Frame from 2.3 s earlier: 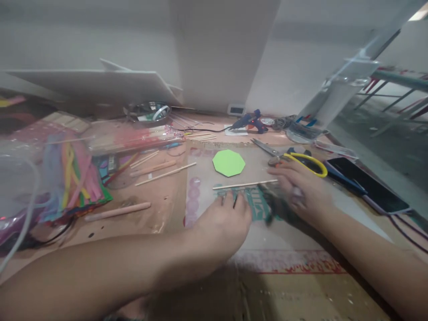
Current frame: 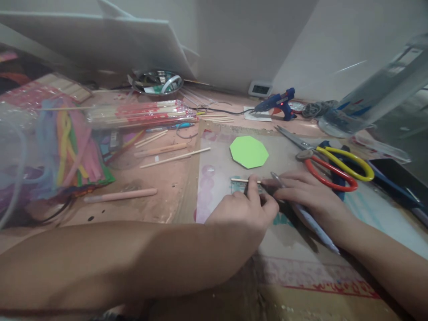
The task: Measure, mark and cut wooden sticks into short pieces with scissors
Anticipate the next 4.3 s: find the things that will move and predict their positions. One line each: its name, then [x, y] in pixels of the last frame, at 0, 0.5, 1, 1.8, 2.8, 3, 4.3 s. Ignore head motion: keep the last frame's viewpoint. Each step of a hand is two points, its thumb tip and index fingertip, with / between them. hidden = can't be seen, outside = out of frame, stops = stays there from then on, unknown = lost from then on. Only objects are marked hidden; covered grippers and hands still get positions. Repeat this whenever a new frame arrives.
light purple pen: [306, 214] [314, 213] [312, 208] [308, 201] [306, 200] [307, 200] [313, 204]
left hand: [256, 205]/[260, 197] [255, 206]/[260, 196] [252, 205]/[260, 195] [251, 206]/[259, 197] [244, 207]/[258, 193] [241, 206]/[259, 187] [240, 208]/[257, 187]

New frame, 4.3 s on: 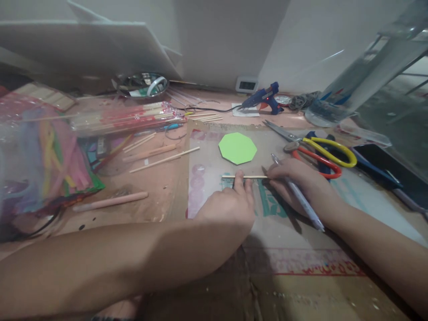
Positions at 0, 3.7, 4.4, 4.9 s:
light purple pen: [298, 193] [323, 185] stops
right hand: [271, 181]/[268, 182] [275, 173]/[286, 181] stops

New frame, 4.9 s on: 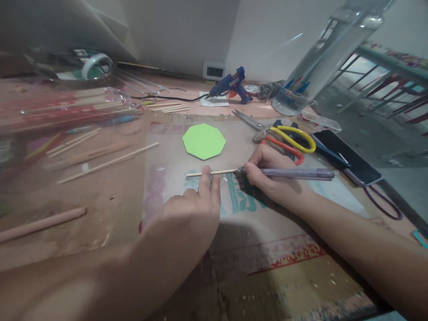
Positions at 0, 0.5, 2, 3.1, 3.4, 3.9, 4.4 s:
thin wooden stick: [222, 171] [228, 171] [167, 104] [207, 157] [200, 151] [214, 125] [221, 144]
light purple pen: [288, 173] [303, 175] hidden hidden hidden hidden hidden
scissors with red and yellow handles: [276, 136] [276, 136] [310, 162] [285, 178] [282, 177] [278, 197] [282, 207]
right hand: [243, 166]/[253, 174] [244, 165]/[246, 168] [279, 173]/[272, 125] [259, 182]/[252, 154] [256, 185]/[248, 159] [256, 214]/[242, 186] [268, 237]/[242, 194]

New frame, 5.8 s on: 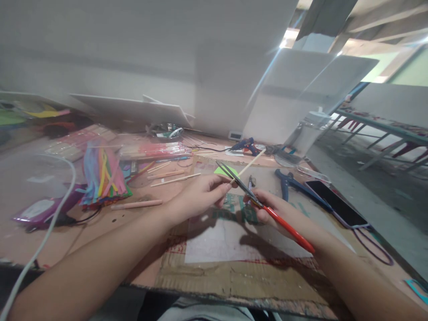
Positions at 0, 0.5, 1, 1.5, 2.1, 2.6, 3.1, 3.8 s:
thin wooden stick: [235, 177] [230, 172] [236, 178] [236, 178] [236, 178] [234, 179] [220, 195] [225, 196]
scissors with red and yellow handles: [263, 207] [264, 207] [262, 209] [262, 210] [261, 210] [262, 211] [260, 218] [255, 222]
left hand: [230, 186]/[235, 189] [229, 181]/[227, 191] [230, 186]/[238, 189] [230, 185]/[238, 188] [231, 184]/[239, 189] [229, 183]/[233, 191] [229, 194]/[242, 177] [230, 197]/[244, 180]
right hand: [252, 213]/[246, 206] [252, 212]/[246, 209] [254, 219]/[240, 201] [260, 221]/[238, 199] [255, 220]/[239, 200] [244, 214]/[244, 210] [252, 226]/[238, 222] [235, 232]/[237, 222]

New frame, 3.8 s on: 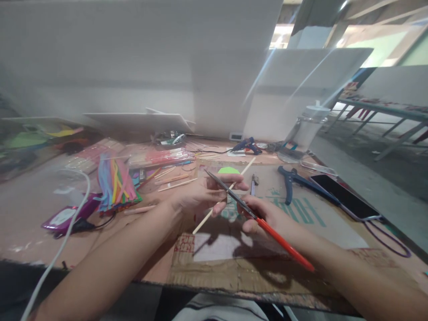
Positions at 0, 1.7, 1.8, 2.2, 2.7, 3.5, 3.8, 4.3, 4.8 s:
thin wooden stick: [225, 194] [225, 190] [228, 192] [216, 166] [217, 160] [239, 193] [234, 181] [237, 168] [244, 172]
scissors with red and yellow handles: [257, 218] hidden hidden [254, 201] [246, 208] stops
left hand: [228, 195]/[242, 178] [231, 190]/[239, 172] [233, 194]/[241, 167] [216, 164]/[219, 173] [219, 161]/[225, 166] [240, 197]/[237, 206] [229, 187]/[228, 190] [239, 188]/[236, 185] [248, 201]/[236, 199]

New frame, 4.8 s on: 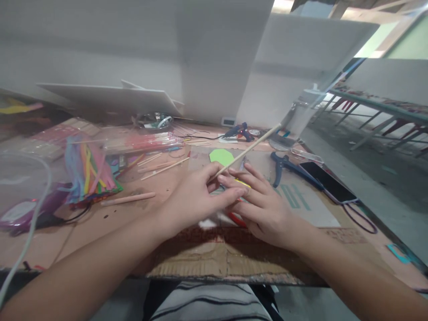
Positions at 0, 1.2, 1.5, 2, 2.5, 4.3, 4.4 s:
thin wooden stick: [237, 158] [210, 135] [204, 129] [210, 130] [220, 145] [229, 143] [228, 137]
scissors with red and yellow handles: [237, 202] [237, 202] [234, 190] [257, 175] [262, 182] [248, 183] [256, 178]
left hand: [241, 190]/[228, 187] [201, 147]/[208, 156] [196, 141]/[201, 150] [200, 145]/[205, 151] [218, 160]/[216, 166] [212, 152]/[214, 158] [205, 149]/[208, 162]
right hand: [238, 206]/[226, 210] [244, 186]/[239, 170] [239, 206]/[233, 182] [246, 179]/[245, 171] [251, 172]/[238, 171] [250, 194]/[228, 181] [257, 188]/[236, 169]

